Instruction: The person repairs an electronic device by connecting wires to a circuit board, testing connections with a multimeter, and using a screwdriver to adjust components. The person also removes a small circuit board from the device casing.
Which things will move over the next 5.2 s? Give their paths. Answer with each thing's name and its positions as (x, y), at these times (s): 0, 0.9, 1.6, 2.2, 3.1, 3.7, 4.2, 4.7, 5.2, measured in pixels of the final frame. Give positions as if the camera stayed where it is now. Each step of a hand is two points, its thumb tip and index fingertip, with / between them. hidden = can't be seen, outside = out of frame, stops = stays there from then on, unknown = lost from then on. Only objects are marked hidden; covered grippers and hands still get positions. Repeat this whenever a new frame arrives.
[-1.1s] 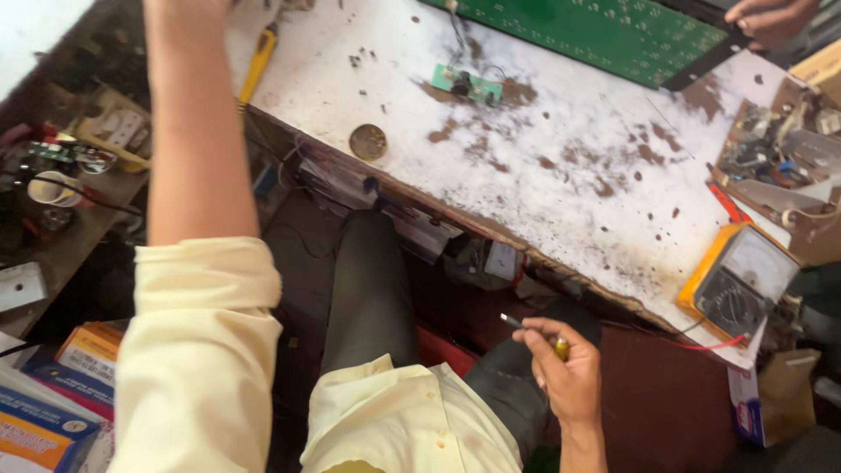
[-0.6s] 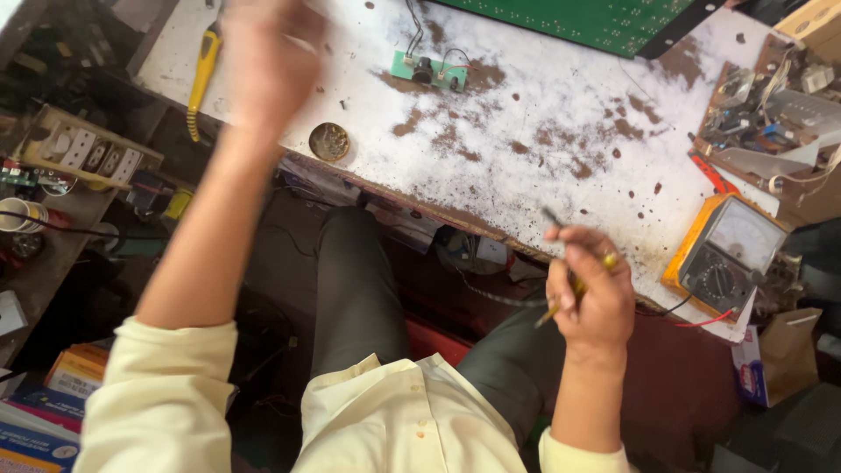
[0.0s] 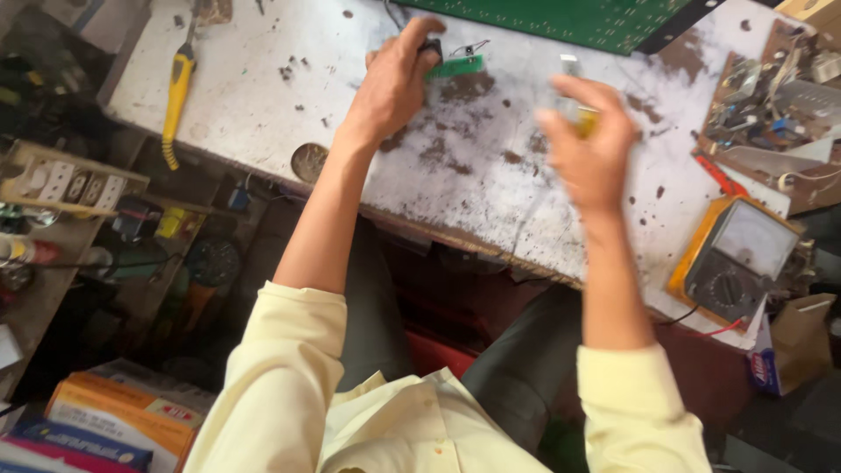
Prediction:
small green circuit board: (449, 64) (468, 53) (466, 48) (459, 59) (451, 78) (434, 79) (438, 78) (438, 78) (442, 71)
yellow tester screwdriver: (585, 122) (528, 75) (528, 76) (521, 83) (512, 96) (525, 93) (518, 100) (522, 100) (544, 108)
black cable with barrel plug: (532, 213) (497, 164) (499, 176) (494, 179) (487, 170) (489, 171) (488, 179) (491, 182) (506, 180)
left hand: (430, 54)/(439, 35) (443, 78)/(444, 13) (425, 62)/(407, 23) (425, 65)/(431, 63) (408, 60)/(421, 48) (399, 63)/(412, 37) (414, 62)/(419, 48) (413, 63)/(419, 44) (411, 65)/(412, 48)
right hand: (548, 117)/(559, 84) (502, 65)/(504, 78) (502, 62)/(503, 75) (492, 72)/(496, 79) (481, 90)/(479, 80) (496, 83)/(490, 78) (486, 86)/(484, 81) (488, 87)/(489, 81) (509, 96)/(510, 87)

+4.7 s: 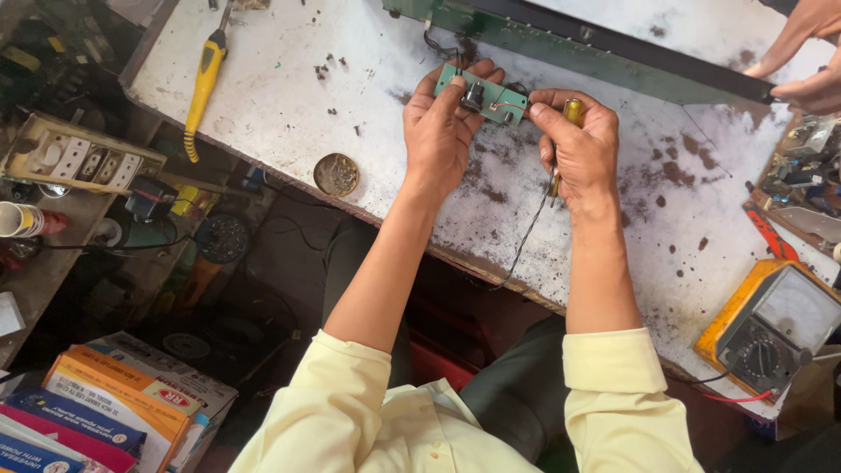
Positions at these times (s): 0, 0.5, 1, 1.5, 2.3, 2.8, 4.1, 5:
small green circuit board: (481, 96) (486, 88) (473, 87) (475, 87) (498, 85) (503, 85) (445, 115) (445, 115)
yellow tester screwdriver: (570, 124) (592, 132) (573, 145) (565, 140) (577, 125) (577, 125) (600, 148) (570, 149)
black cable with barrel plug: (537, 213) (554, 210) (534, 215) (524, 213) (548, 205) (540, 205) (503, 193) (503, 193)
left hand: (456, 79)/(462, 57) (454, 82)/(453, 61) (449, 76)/(445, 50) (474, 86)/(453, 52) (493, 108)/(490, 70) (497, 109)/(496, 75) (419, 225)/(423, 217) (477, 361)/(494, 348)
right hand: (535, 108)/(535, 101) (556, 118)/(556, 107) (540, 119)/(544, 115) (534, 116)/(534, 111) (538, 120)/(540, 110) (539, 121)/(540, 113) (598, 154)/(615, 123) (568, 307)/(575, 301)

